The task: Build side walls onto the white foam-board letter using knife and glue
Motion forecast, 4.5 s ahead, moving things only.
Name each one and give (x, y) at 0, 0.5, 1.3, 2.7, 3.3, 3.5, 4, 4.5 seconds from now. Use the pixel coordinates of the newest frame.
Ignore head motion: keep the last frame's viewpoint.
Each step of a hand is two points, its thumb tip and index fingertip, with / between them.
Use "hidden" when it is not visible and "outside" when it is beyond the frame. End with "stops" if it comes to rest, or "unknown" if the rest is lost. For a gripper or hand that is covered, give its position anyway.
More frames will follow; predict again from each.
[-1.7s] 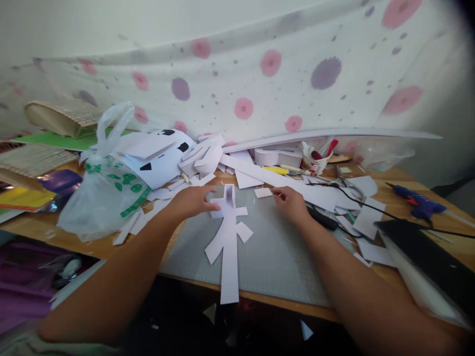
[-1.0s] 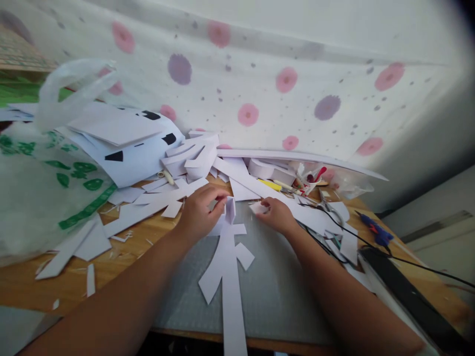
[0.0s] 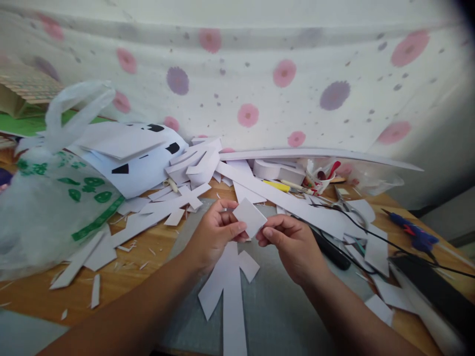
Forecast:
small white foam-board rectangle: (249, 218) (248, 228) (232, 217) (247, 230) (247, 231) (249, 234) (247, 229) (245, 229)
black utility knife: (330, 250) (330, 250) (306, 226) (283, 239) (304, 220) (300, 226) (284, 240) (297, 217)
left hand: (247, 224)/(236, 210) (251, 236)/(245, 214) (240, 230)/(234, 204) (248, 251)/(251, 223) (253, 253)/(252, 220) (255, 248)/(256, 219) (252, 246)/(253, 215) (251, 243)/(251, 216)
right hand: (262, 231)/(264, 230) (263, 229)/(264, 237) (298, 228)/(298, 226) (271, 251)/(265, 227) (286, 216)/(287, 210) (283, 225)/(282, 219) (268, 246)/(265, 227) (281, 218)/(280, 211)

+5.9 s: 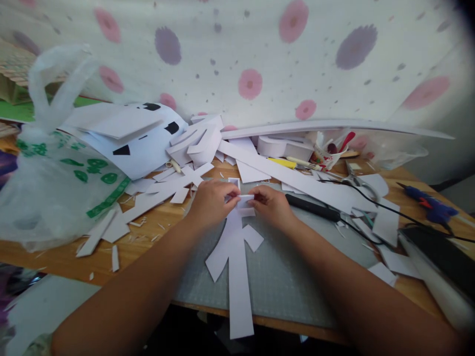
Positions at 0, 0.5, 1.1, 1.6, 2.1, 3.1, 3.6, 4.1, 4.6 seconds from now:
white foam-board letter with partial side walls: (235, 235) (235, 235) (235, 235) (235, 235) (230, 227) (214, 221) (235, 219) (251, 210) (260, 209)
small white foam-board rectangle: (246, 200) (246, 201) (247, 204) (247, 204) (275, 183) (250, 206) (226, 218) (232, 228) (236, 208)
left hand: (238, 197)/(238, 198) (239, 196)/(240, 199) (238, 196)/(239, 199) (236, 197)/(238, 198) (232, 204)/(234, 191) (264, 221)/(252, 190) (240, 214)/(240, 213) (238, 227)/(237, 232) (232, 208)/(235, 208)
right hand: (249, 202)/(247, 199) (254, 201)/(251, 199) (254, 201)/(253, 200) (255, 205)/(254, 204) (278, 192)/(285, 190) (259, 224)/(254, 224) (265, 209)/(259, 197) (283, 209)/(286, 211) (284, 214)/(292, 219)

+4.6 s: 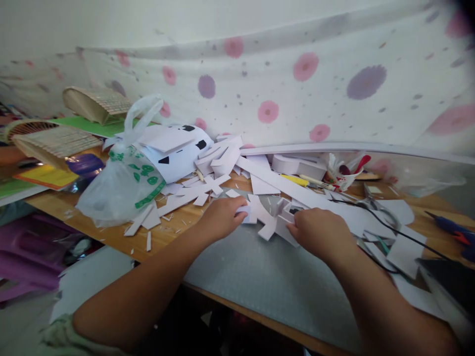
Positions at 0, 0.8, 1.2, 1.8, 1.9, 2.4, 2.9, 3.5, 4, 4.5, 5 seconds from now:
white foam-board letter with partial side walls: (267, 217) (247, 214) (243, 213) (243, 213) (240, 206) (247, 207) (250, 212) (251, 208) (250, 204) stops
small white foam-board rectangle: (246, 213) (230, 206) (230, 208) (235, 252) (236, 249) (241, 213) (246, 213) (247, 217) stops
left hand: (242, 212)/(245, 212) (228, 202)/(225, 205) (232, 208)/(228, 210) (238, 256)/(235, 252) (239, 251)/(236, 247) (240, 208)/(234, 212) (247, 213)/(238, 215) (248, 210)/(247, 217) (248, 210)/(249, 218) (249, 210)/(246, 221) (248, 211)/(244, 222)
right hand: (288, 224)/(296, 230) (273, 241)/(274, 244) (276, 193)/(275, 195) (263, 184)/(266, 186) (263, 184)/(266, 186) (274, 223)/(274, 207) (270, 226)/(270, 223) stops

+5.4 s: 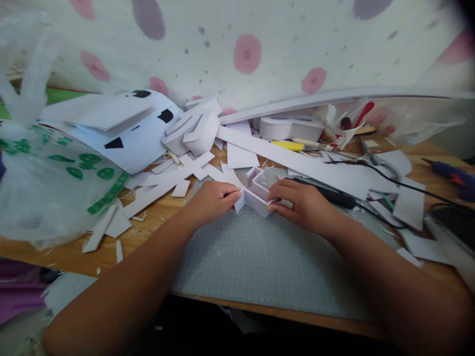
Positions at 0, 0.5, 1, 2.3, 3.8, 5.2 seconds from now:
small white foam-board rectangle: (239, 201) (238, 200) (239, 200) (233, 195) (240, 185) (247, 180)
left hand: (239, 193)/(236, 207) (240, 194)/(238, 206) (240, 193)/(237, 206) (227, 188)/(235, 186) (233, 180)/(242, 177) (243, 181)/(250, 177)
right hand: (270, 207)/(269, 205) (269, 207)/(269, 205) (272, 208)/(262, 199) (275, 205)/(264, 193) stops

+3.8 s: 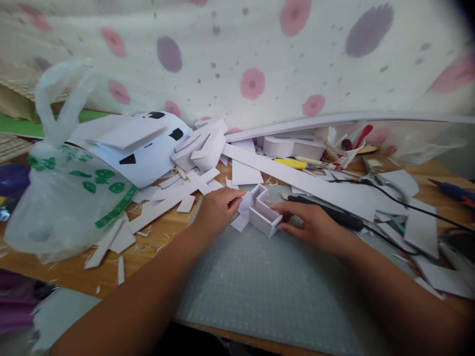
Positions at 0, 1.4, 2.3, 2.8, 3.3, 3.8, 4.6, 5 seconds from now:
small white foam-board rectangle: (245, 203) (257, 198) (257, 199) (251, 205) (248, 218) (249, 219) (250, 216) (237, 215)
left hand: (239, 198)/(247, 194) (248, 199)/(255, 195) (250, 202)/(259, 199) (244, 200)/(253, 200) (238, 214)/(253, 205) (244, 217)/(255, 205) (243, 220)/(252, 206) (243, 223)/(250, 202)

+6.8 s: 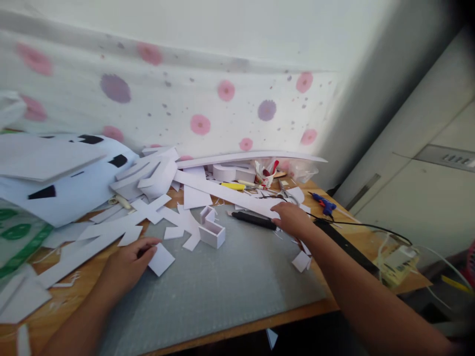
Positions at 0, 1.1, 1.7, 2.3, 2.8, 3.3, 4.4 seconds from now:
long white foam-board strip: (232, 195) (289, 157) (134, 317) (165, 254) (171, 260) hidden (182, 254)
left hand: (158, 247)/(160, 244) (150, 241)/(153, 232) outside/(98, 297) (109, 309)/(123, 271) (122, 313)/(143, 272) unknown
right hand: (275, 219)/(272, 212) (359, 192)/(360, 158) (179, 294)/(160, 264) (222, 232)/(217, 225) (222, 231)/(214, 222) (204, 240)/(203, 220) (211, 246)/(207, 215)

